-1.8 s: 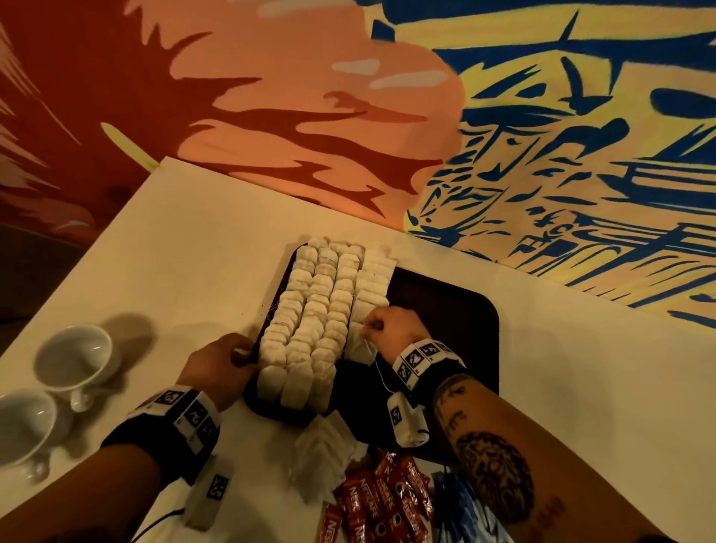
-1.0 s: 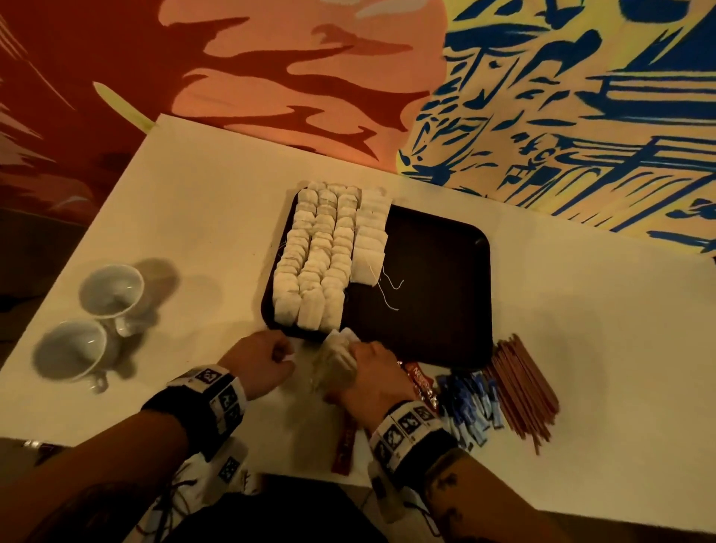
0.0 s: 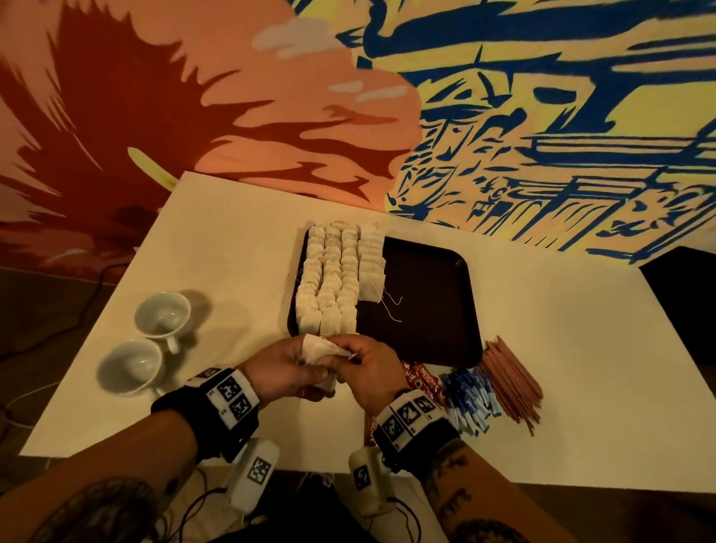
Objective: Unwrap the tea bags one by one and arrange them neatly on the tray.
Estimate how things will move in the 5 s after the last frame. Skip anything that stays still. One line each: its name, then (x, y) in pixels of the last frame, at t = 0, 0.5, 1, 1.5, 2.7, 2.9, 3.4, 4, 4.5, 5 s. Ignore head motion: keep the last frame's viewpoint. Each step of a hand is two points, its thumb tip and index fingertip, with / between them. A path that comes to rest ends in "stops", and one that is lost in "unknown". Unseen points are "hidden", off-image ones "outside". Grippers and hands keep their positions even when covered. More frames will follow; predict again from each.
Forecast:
white tea bag: (324, 349) (346, 330) (375, 310) (370, 294) (371, 290) (371, 290) (371, 290) hidden hidden hidden
white tea bag: hidden (329, 324) (311, 302) (315, 294) (380, 311) (377, 328) (367, 308) stops
white tea bag: hidden hidden (357, 352) (357, 352) (357, 352) (357, 352) (357, 352) (350, 353) (316, 349) (276, 343)
left hand: (333, 378)/(344, 358) (353, 346)/(353, 333) (315, 293)/(321, 290) (320, 285)/(324, 284) (295, 298)/(299, 294) (295, 319)/(285, 304) (294, 325)/(287, 306) (269, 330)/(263, 313) (269, 395)/(291, 356) (294, 345)/(294, 335)
right hand: (322, 359)/(319, 343) (357, 331)/(354, 329) (374, 302)/(375, 303) (371, 288)/(375, 290) (382, 301)/(381, 302) (375, 320)/(377, 320) (368, 298)/(373, 298) (359, 357)/(370, 351) (296, 390)/(294, 382) (344, 364)/(349, 348)

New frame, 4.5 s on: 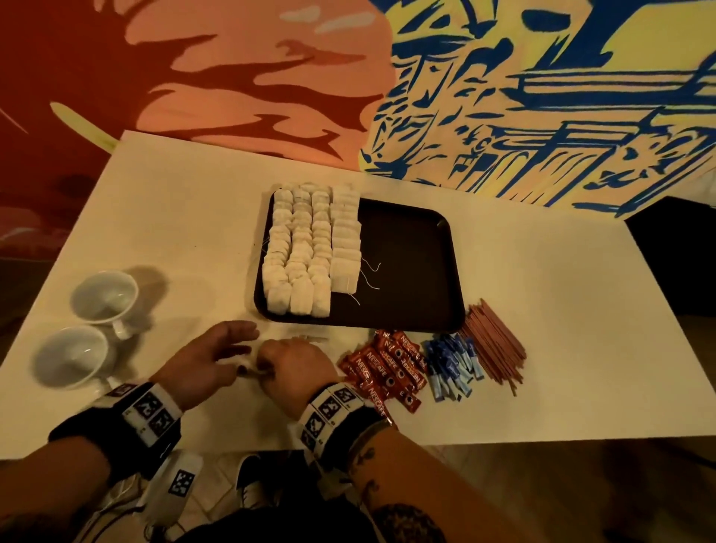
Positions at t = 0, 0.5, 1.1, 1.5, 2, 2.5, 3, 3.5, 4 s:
white tea bag: hidden (319, 338) (297, 356) (350, 316) (349, 295) (347, 281) (360, 256) stops
white tea bag: hidden (234, 312) (265, 321) (284, 308) (282, 297) (309, 287) (344, 276) (363, 302) (346, 296)
white tea bag: (285, 324) (236, 322) (257, 326) (276, 314) (280, 301) (305, 292) (323, 283) (283, 296) (285, 299)
left hand: (234, 377)/(257, 334) (258, 323)/(257, 311) (294, 331)/(292, 327) (311, 324)/(307, 320) (286, 290)/(288, 286) (307, 281)/(305, 275) (331, 274)/(330, 272) (283, 284)/(283, 285) (286, 288)/(287, 289)
right hand: (263, 370)/(261, 362) (315, 339)/(321, 321) (297, 338)/(300, 336) (353, 309)/(351, 305) (347, 293)/(347, 291) (346, 277)/(350, 278) (342, 274)/(340, 276) (365, 292)/(362, 293) (351, 284)/(350, 284)

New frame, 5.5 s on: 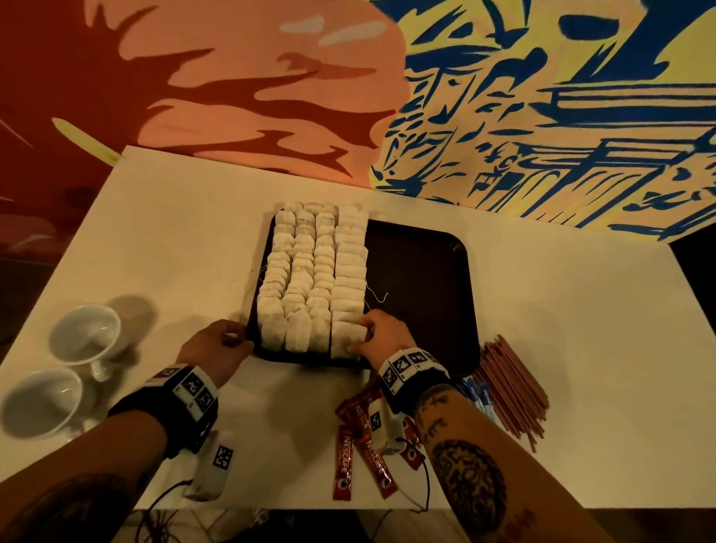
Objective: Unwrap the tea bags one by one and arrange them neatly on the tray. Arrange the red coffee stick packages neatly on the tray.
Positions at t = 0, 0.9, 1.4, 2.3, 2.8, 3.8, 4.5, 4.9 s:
red Nescafe coffee stick: hidden hidden hidden hidden (355, 311) (399, 244) (385, 237) (386, 236)
red Nescafe coffee stick: hidden hidden hidden hidden hidden hidden (354, 277) (372, 261)
red Nescafe coffee stick: hidden hidden hidden hidden (310, 305) (333, 269) (325, 266) (345, 269)
left hand: (253, 342)/(245, 330) (245, 381)/(234, 371) (274, 387)/(282, 386) (325, 307)/(352, 306) (305, 277)/(325, 277) (346, 262)/(342, 285) (345, 277)/(346, 278) (359, 271)/(363, 262)
right hand: (347, 348)/(359, 323) (327, 444)/(339, 419) (335, 411)/(338, 382) (310, 337)/(329, 287) (372, 321)/(367, 325) (413, 242)/(419, 243) (401, 230)/(412, 238) (399, 224)/(394, 228)

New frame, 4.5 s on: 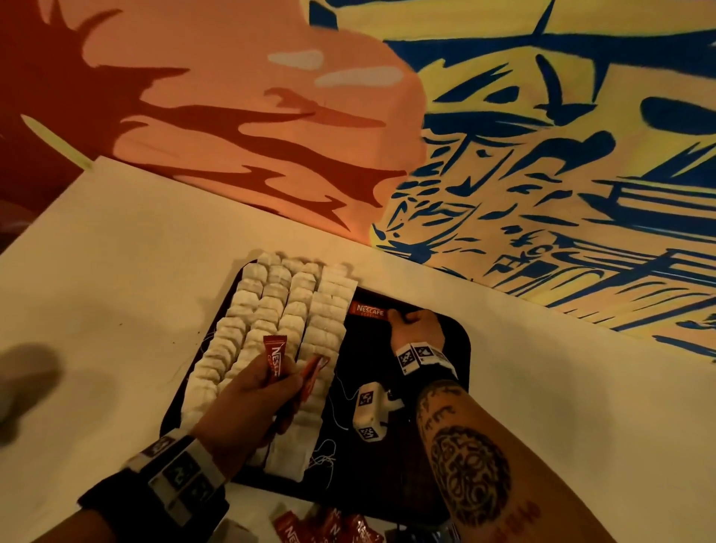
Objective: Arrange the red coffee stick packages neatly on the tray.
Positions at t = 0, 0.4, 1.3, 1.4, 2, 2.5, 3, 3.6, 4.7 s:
red Nescafe coffee stick: (308, 383) (331, 372) (363, 413) (370, 436) (378, 361) (371, 323) stops
red Nescafe coffee stick: (275, 360) (294, 376) (327, 390) (344, 408) (297, 378) (266, 381) (294, 363) (312, 417) (322, 415)
left hand: (298, 378)/(298, 381) (313, 381)/(321, 370) (360, 403)/(360, 423) (370, 420)/(375, 434) (321, 376)/(317, 389) (288, 378)/(291, 379) (298, 377)/(300, 381) (349, 409)/(357, 413) (361, 428)/(369, 418)
right hand: (394, 307)/(407, 317) (383, 318)/(377, 320) (405, 414)/(405, 385) (397, 404)/(404, 367) (403, 365)/(403, 366) (380, 317)/(391, 331) (391, 306)/(390, 311) (382, 392)/(395, 389) (395, 449)/(389, 441)

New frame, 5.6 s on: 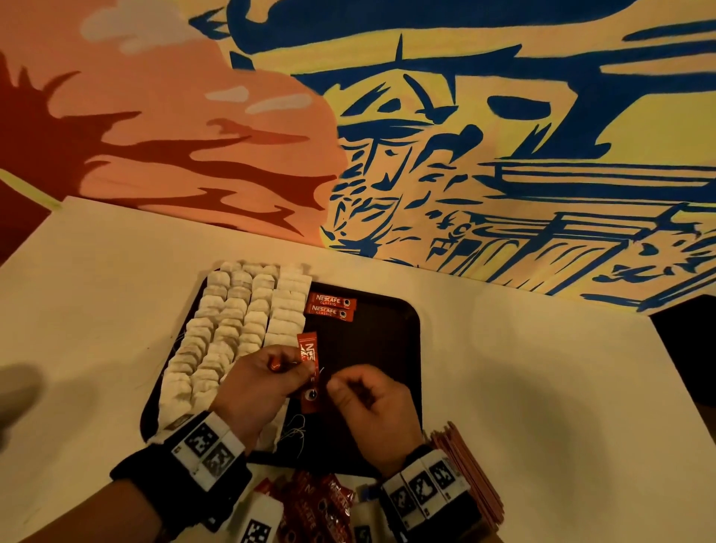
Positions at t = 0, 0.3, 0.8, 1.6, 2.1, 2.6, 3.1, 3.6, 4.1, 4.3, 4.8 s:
red Nescafe coffee stick: (309, 371) (311, 357) (331, 339) (329, 324) stops
red Nescafe coffee stick: (275, 364) (282, 365) (273, 365) (259, 366) (298, 369) (329, 341) (329, 331) stops
bunch of red Nescafe coffee sticks: hidden hidden hidden hidden hidden (285, 512) (285, 512) (285, 512) (265, 509) (261, 508) (258, 443)
left hand: (311, 363)/(307, 355) (315, 362)/(311, 354) (264, 350)/(269, 370) (250, 341)/(251, 340) (276, 365)/(278, 355) (171, 370)/(163, 362) (164, 377)/(157, 363) (146, 445)/(137, 450) (195, 508)/(192, 491) (210, 516)/(218, 496) (238, 464)/(270, 473)
right hand: (330, 383)/(327, 381) (315, 375)/(323, 367) (347, 336)/(352, 332) (296, 340)/(297, 344) (326, 365)/(320, 365) (343, 339)/(352, 343) (337, 329)/(355, 332) (333, 450)/(341, 448) (276, 539)/(298, 495) (281, 540)/(291, 500) (264, 472)/(270, 466)

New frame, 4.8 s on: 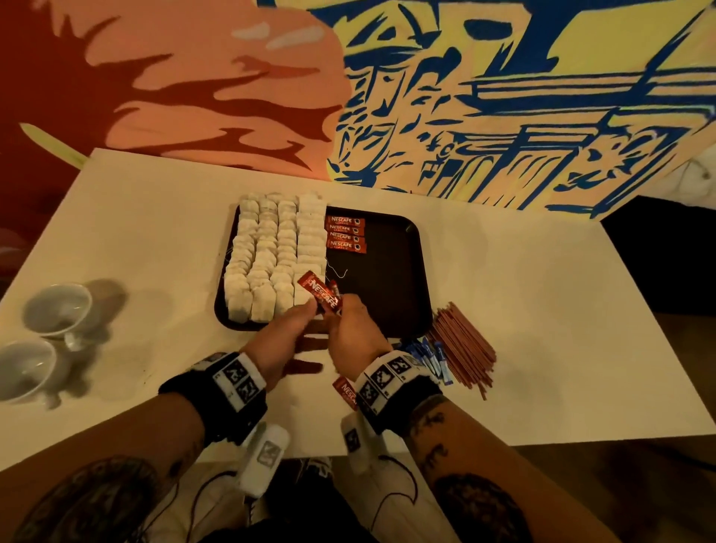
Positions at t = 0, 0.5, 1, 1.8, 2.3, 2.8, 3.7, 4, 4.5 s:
red Nescafe coffee stick: hidden hidden (353, 280) (351, 254) (351, 263) (347, 260) (349, 244) stops
bunch of red Nescafe coffee sticks: (321, 293) (283, 277) (335, 264) (334, 248) (308, 244) (293, 244) (315, 246) (333, 252) (329, 249)
left hand: (315, 296)/(334, 309) (303, 282)/(316, 291) (356, 276)/(355, 278) (352, 252)/(350, 259) (331, 243)/(324, 257) (308, 237)/(305, 254) (331, 249)/(329, 252) (346, 253)/(345, 261) (345, 254)/(344, 260)
right hand: (329, 310)/(331, 310) (301, 307)/(300, 304) (360, 259)/(360, 264) (356, 264)/(352, 242) (362, 259)/(365, 257) (352, 254)/(365, 251) (361, 221)/(363, 227) (350, 252)/(347, 253) (352, 265)/(350, 241)

